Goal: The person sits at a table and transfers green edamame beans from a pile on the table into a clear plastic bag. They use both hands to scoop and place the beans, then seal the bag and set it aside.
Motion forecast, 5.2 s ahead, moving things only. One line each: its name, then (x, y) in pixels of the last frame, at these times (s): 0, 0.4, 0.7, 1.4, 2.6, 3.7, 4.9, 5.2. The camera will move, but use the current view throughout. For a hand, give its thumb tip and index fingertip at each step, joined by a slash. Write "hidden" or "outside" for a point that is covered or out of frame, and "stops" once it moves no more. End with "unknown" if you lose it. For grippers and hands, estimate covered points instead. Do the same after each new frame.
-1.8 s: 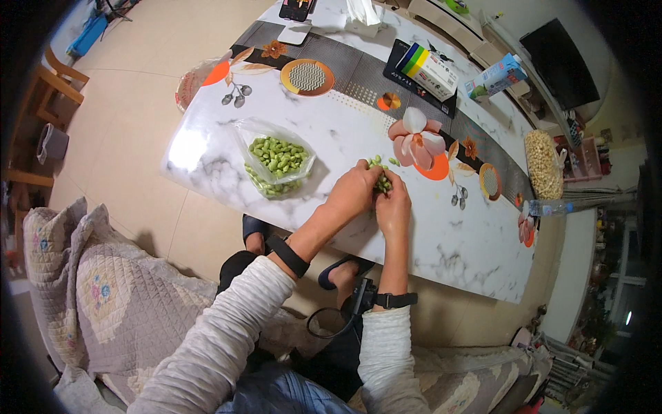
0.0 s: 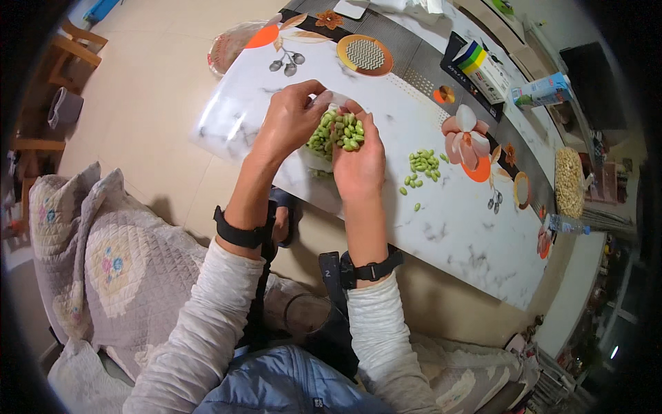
clear plastic bag of edamame: (322, 140) (320, 136) (333, 132) stops
loose green edamame beans: (349, 131) (331, 124) (414, 172) (414, 172) (436, 167) (428, 190) (428, 191) (429, 197)
left hand: (324, 98)/(318, 97) (320, 84)/(323, 87) (320, 83)/(321, 85) (336, 83)/(334, 83) (335, 84)/(334, 85) (331, 75)/(335, 79) (331, 72)/(337, 73) (326, 70)/(331, 71)
right hand: (366, 117)/(346, 105) (355, 107)/(336, 97) (430, 133)/(423, 124) (437, 166)/(441, 155) (449, 133)/(438, 151) (392, 120)/(390, 120) (423, 187)/(430, 187) (426, 197)/(431, 192)

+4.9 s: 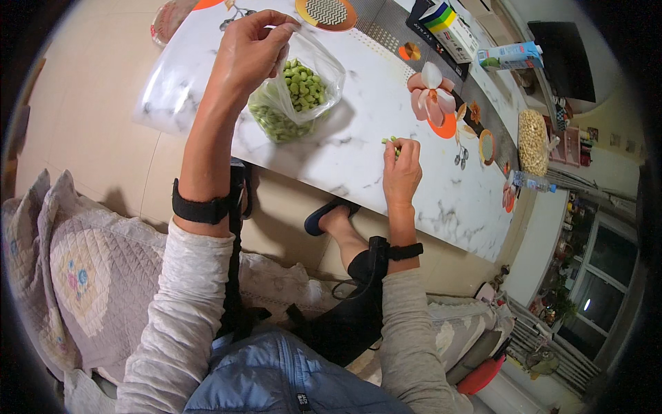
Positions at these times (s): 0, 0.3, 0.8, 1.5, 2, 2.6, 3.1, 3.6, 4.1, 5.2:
loose green edamame beans: (395, 148) (396, 154) (404, 161) (403, 166) (405, 169) (406, 135) (310, 88) (398, 173) (387, 139) (394, 122)
left hand: (293, 25)/(298, 27) (287, 23)/(292, 24) (283, 25)/(288, 27) (282, 26)/(287, 27) (281, 25)/(285, 26) (284, 24)/(286, 27) (285, 24)/(288, 29) (297, 24)/(301, 26) (280, 25)/(284, 27) (282, 24)/(287, 27)
right hand: (388, 144)/(396, 144) (392, 155)/(398, 149) (413, 159)/(414, 155) (397, 168)/(399, 161) (397, 170)/(399, 160) (407, 130)/(406, 120) (324, 78)/(316, 69) (397, 173)/(400, 167) (391, 141)/(389, 131) (399, 121)/(389, 106)

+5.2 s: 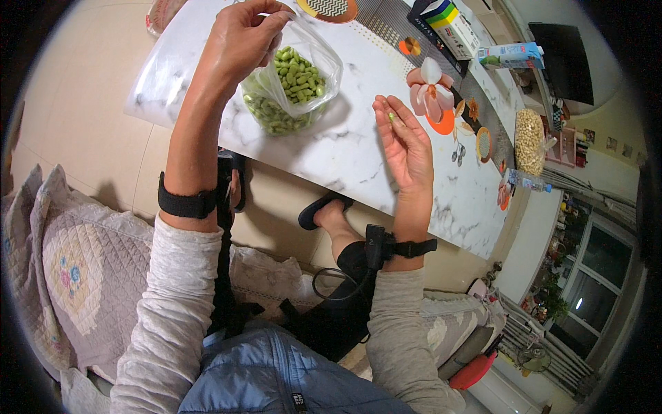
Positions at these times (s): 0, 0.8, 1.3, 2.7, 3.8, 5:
clear plastic bag of edamame: (293, 81) (289, 80) (270, 85) (286, 78) (281, 80) (400, 88)
loose green edamame beans: (392, 117) (342, 88) (302, 70) hidden hidden hidden
left hand: (281, 14)/(286, 16) (273, 12)/(278, 17) (265, 10)/(272, 14) (274, 13)/(278, 16) (257, 13)/(260, 15) (358, 34)/outside
right hand: (398, 116)/(388, 101) (358, 64)/(340, 57) (358, 46)/(307, 36) (416, 89)/(420, 83) (301, 115)/(305, 99) (475, 107)/(466, 98)

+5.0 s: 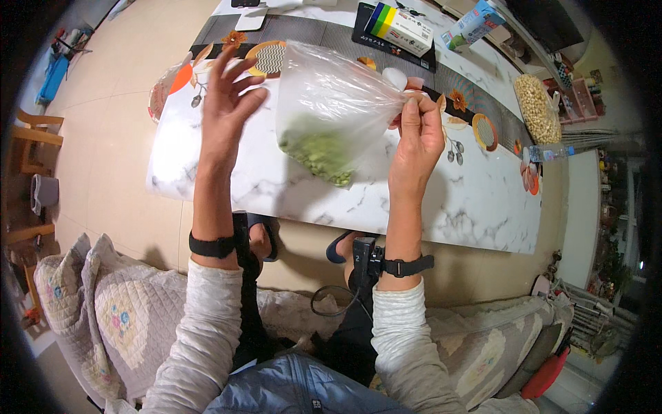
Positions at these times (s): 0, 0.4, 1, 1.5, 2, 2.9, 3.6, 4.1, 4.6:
clear plastic bag of edamame: (330, 116) (336, 132) (318, 123) (362, 135) (383, 128) (322, 119) (317, 119) (285, 119) (304, 139)
left hand: (268, 90)/(241, 49) (342, 137)/(333, 100) (384, 152)/(385, 120) (347, 172)/(342, 106) (359, 174)/(360, 137) (299, 112)/(309, 90) (310, 129)/(317, 93) (293, 98)/(303, 103) (335, 143)/(335, 135)
right hand: (412, 98)/(401, 93) (396, 103)/(392, 80) (309, 130)/(331, 108) (378, 120)/(373, 98) (377, 100)/(359, 123) (316, 158)/(352, 93) (308, 163)/(320, 131) (299, 166)/(314, 124) (325, 127)/(329, 108)

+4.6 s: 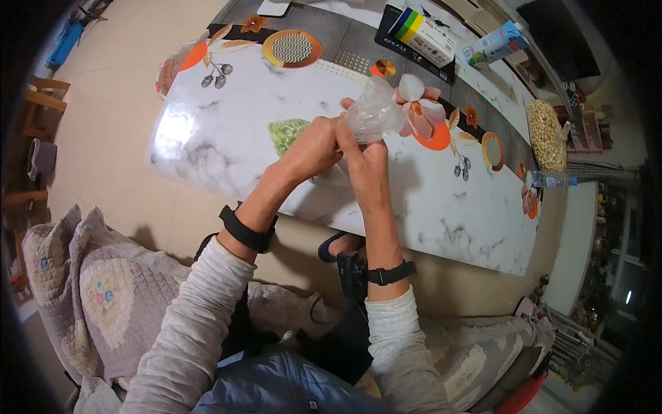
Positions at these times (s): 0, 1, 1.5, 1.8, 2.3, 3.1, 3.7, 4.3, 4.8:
clear plastic bag of edamame: (316, 135) (333, 144) (332, 147) (333, 149) (330, 155) (332, 153) (331, 155) (326, 152) (321, 157)
left hand: (346, 143)/(347, 135) (331, 144)/(331, 139) (336, 145)/(332, 144) (334, 157)/(335, 146) (333, 151)/(338, 137) (331, 142)/(333, 134) (336, 144)/(334, 136) (333, 140)/(331, 134) (328, 146)/(330, 136)
right hand: (341, 126)/(346, 107) (358, 121)/(349, 109) (359, 122)/(353, 107) (366, 151)/(373, 133) (357, 140)/(375, 108) (355, 146)/(365, 117) (361, 144)/(366, 123) (379, 133)/(367, 113) (360, 140)/(353, 124)

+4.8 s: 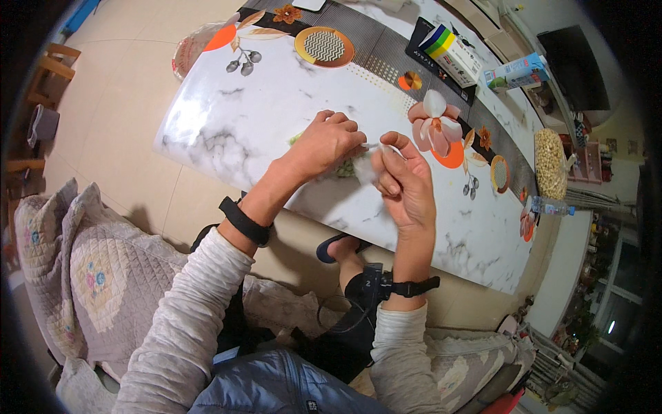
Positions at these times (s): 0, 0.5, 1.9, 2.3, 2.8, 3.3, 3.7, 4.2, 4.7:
clear plastic bag of edamame: (344, 161) (352, 163) (356, 146) (353, 148) (349, 145) (346, 146) (340, 135) (365, 145) (365, 147)
left hand: (350, 151)/(353, 141) (356, 143)/(356, 138) (359, 130)/(348, 146) (355, 128)/(345, 142) (359, 134)/(348, 148) (357, 138)/(347, 149) (349, 143)/(344, 139) (358, 159)/(362, 151) (360, 156)/(367, 147)
right hand: (389, 152)/(382, 135) (377, 158)/(373, 138) (352, 156)/(346, 151) (375, 150)/(382, 132) (382, 145)/(383, 128) (369, 149)/(376, 134) (369, 160)/(371, 160) (377, 143)/(379, 143) (373, 136)/(375, 134)

